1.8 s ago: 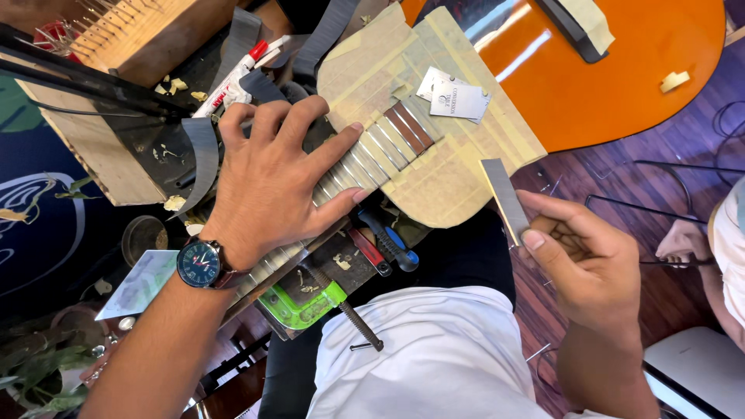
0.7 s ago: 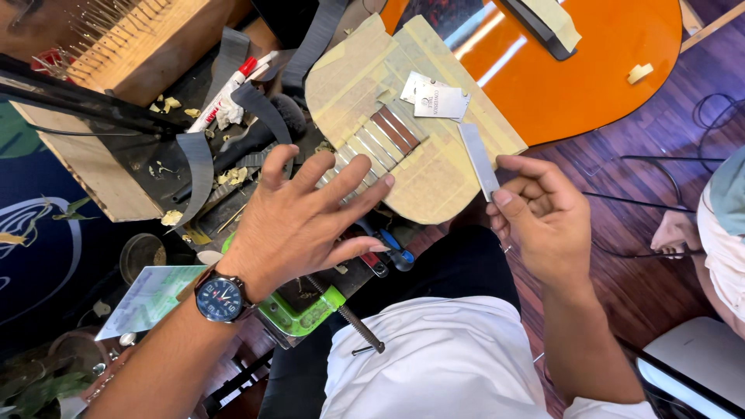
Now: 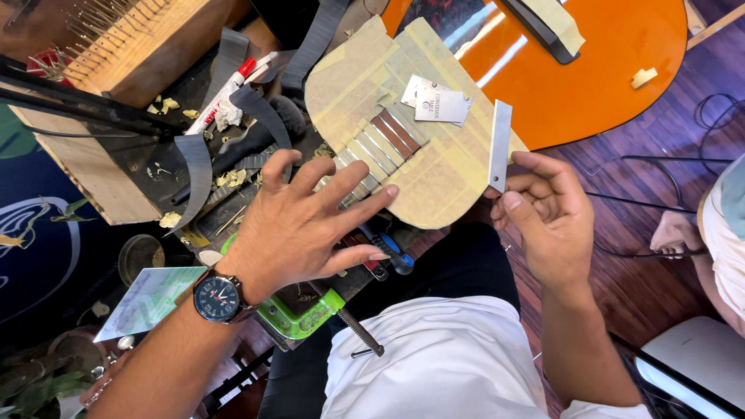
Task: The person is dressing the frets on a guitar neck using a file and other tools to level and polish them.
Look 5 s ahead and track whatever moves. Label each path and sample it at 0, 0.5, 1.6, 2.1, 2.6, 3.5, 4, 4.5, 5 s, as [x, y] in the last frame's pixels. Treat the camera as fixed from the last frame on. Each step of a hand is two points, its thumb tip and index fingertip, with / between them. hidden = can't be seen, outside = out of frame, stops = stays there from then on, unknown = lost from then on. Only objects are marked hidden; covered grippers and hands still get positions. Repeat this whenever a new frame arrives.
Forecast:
black soft dusting brush: [250, 141] [250, 141] [250, 141] [250, 141] [240, 144] [119, 100] hidden [492, 264] [361, 292]
left hand: [386, 254]/[392, 193] [370, 228]/[365, 172] [267, 129]/[243, 159] [243, 157]/[231, 135] [232, 149]/[269, 112] [180, 69]/[157, 8] [229, 188]/[19, 194] [359, 288]/[310, 216] [266, 256]/[220, 228]
right hand: [504, 193]/[515, 160] [523, 207]/[527, 180] [465, 235]/[462, 237] [470, 238]/[461, 235] [472, 244]/[464, 242] [471, 247]/[463, 247] [453, 283]/[443, 276] [522, 272]/[504, 224] [376, 211]/[394, 215]

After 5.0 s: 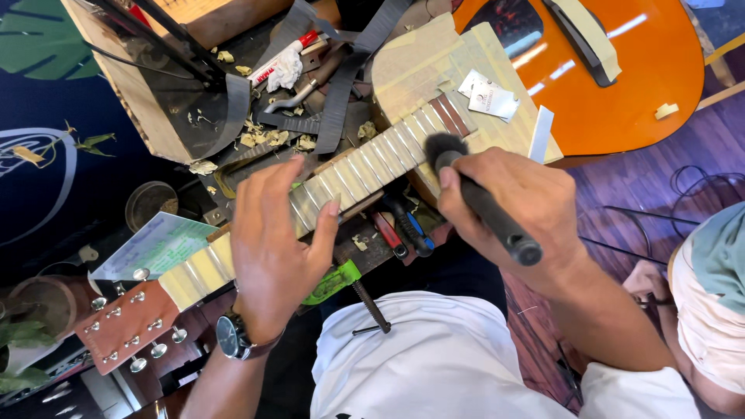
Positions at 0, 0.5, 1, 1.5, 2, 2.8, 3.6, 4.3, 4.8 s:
black soft dusting brush: [480, 198] [493, 185] [492, 191] [499, 215] [361, 77] outside [220, 94] [267, 108] [286, 114]
left hand: [329, 197]/[296, 160] [367, 211]/[341, 159] [399, 213]/[374, 154] [425, 220]/[396, 146] [421, 213]/[391, 147] [423, 215]/[391, 148] [414, 215]/[386, 166] [414, 212]/[389, 148] [415, 211]/[394, 149]
right hand: [450, 166]/[462, 174] [470, 147]/[484, 164] [471, 152]/[483, 172] [470, 173]/[486, 183] [379, 72]/[402, 84] outside [231, 102]/[208, 101] [335, 81]/[325, 78] [357, 76]/[350, 67]

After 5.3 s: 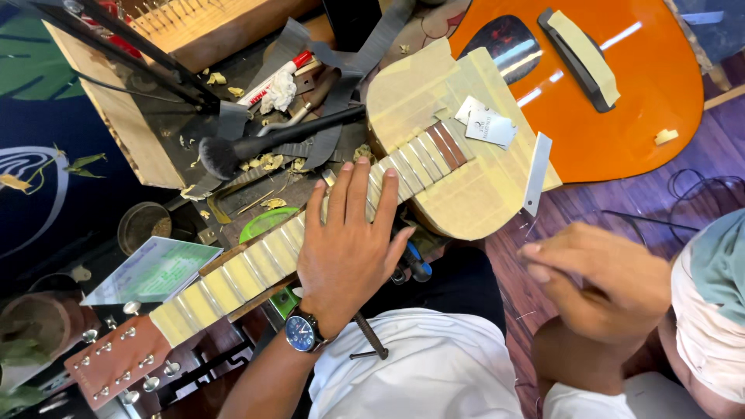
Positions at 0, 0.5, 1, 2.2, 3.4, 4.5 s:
narrow strip of masking tape: [666, 136] [666, 136] [666, 136] [707, 178] [563, 362] [537, 350]
left hand: [409, 226]/[390, 172] [411, 226]/[384, 175] [420, 229]/[391, 180] [458, 257]/[445, 208] [527, 342]/[531, 335] [504, 342]/[498, 324]
right hand: [518, 264]/[515, 249] [474, 276]/[474, 276] [549, 255]/[550, 258] [716, 165]/[713, 159] [575, 367]/[575, 358] [558, 354]/[567, 346]

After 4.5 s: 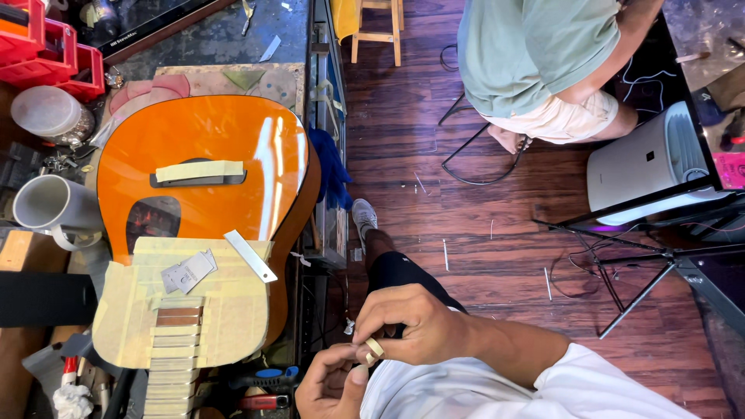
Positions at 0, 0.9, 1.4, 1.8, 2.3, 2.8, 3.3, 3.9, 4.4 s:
narrow strip of masking tape: [374, 349] [376, 344] [377, 336] [381, 328] [378, 322] [382, 312] [372, 331] [370, 337] [357, 347]
left hand: [362, 366]/[360, 350] [382, 355]/[371, 348] [386, 354]/[364, 335] [406, 354]/[374, 330] [395, 347]/[364, 326] [414, 364]/[374, 326] [384, 333]/[375, 323] [362, 334]/[362, 334] [336, 340]/[335, 342]
right hand: [356, 354]/[357, 342] [359, 351]/[360, 341] [363, 340]/[364, 331] [374, 332]/[378, 325] [376, 327]/[379, 321] [379, 314]/[383, 311] [373, 328]/[380, 326] [373, 348]/[366, 340] [379, 353]/[379, 356]

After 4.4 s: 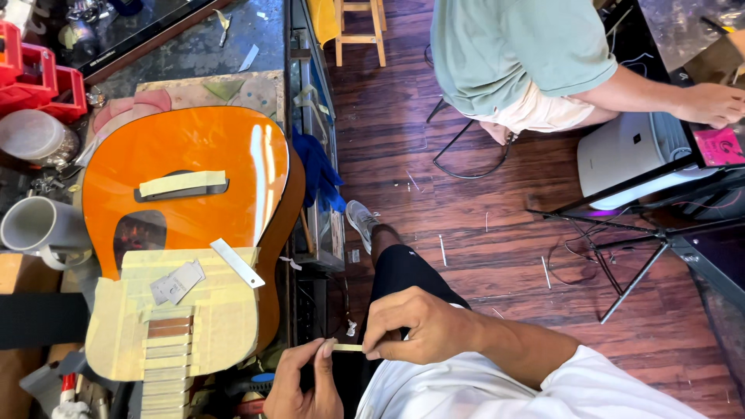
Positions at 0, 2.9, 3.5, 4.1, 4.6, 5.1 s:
narrow strip of masking tape: [347, 347] [299, 385] [264, 367] [248, 357] [239, 356] [229, 351]
left hand: [325, 341]/[325, 343] [269, 402]/[267, 413] [239, 374]/[243, 364] [221, 364]/[217, 355] [217, 361]/[202, 351] [192, 361]/[188, 353]
right hand: [368, 351]/[367, 353] [338, 381]/[333, 383] [296, 357]/[290, 359] [277, 358]/[265, 362] [267, 362]/[262, 362] [265, 361]/[254, 366]

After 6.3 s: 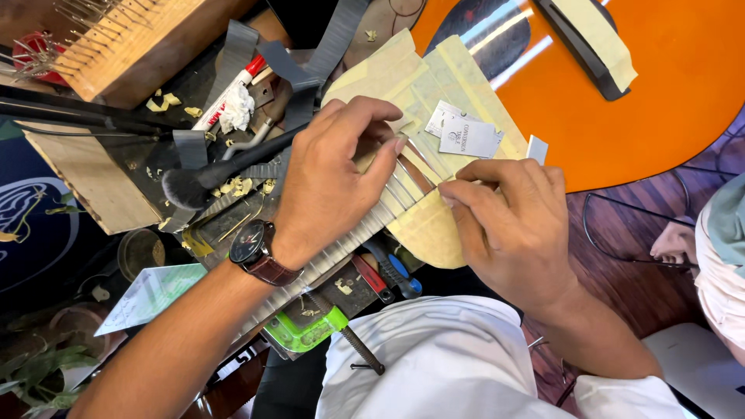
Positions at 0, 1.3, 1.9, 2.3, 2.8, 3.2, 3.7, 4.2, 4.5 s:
left hand: [396, 143]/[397, 122] [398, 132]/[400, 111] [399, 131]/[401, 110] [400, 130]/[402, 109] [400, 134]/[399, 101] [400, 133]/[392, 91] stops

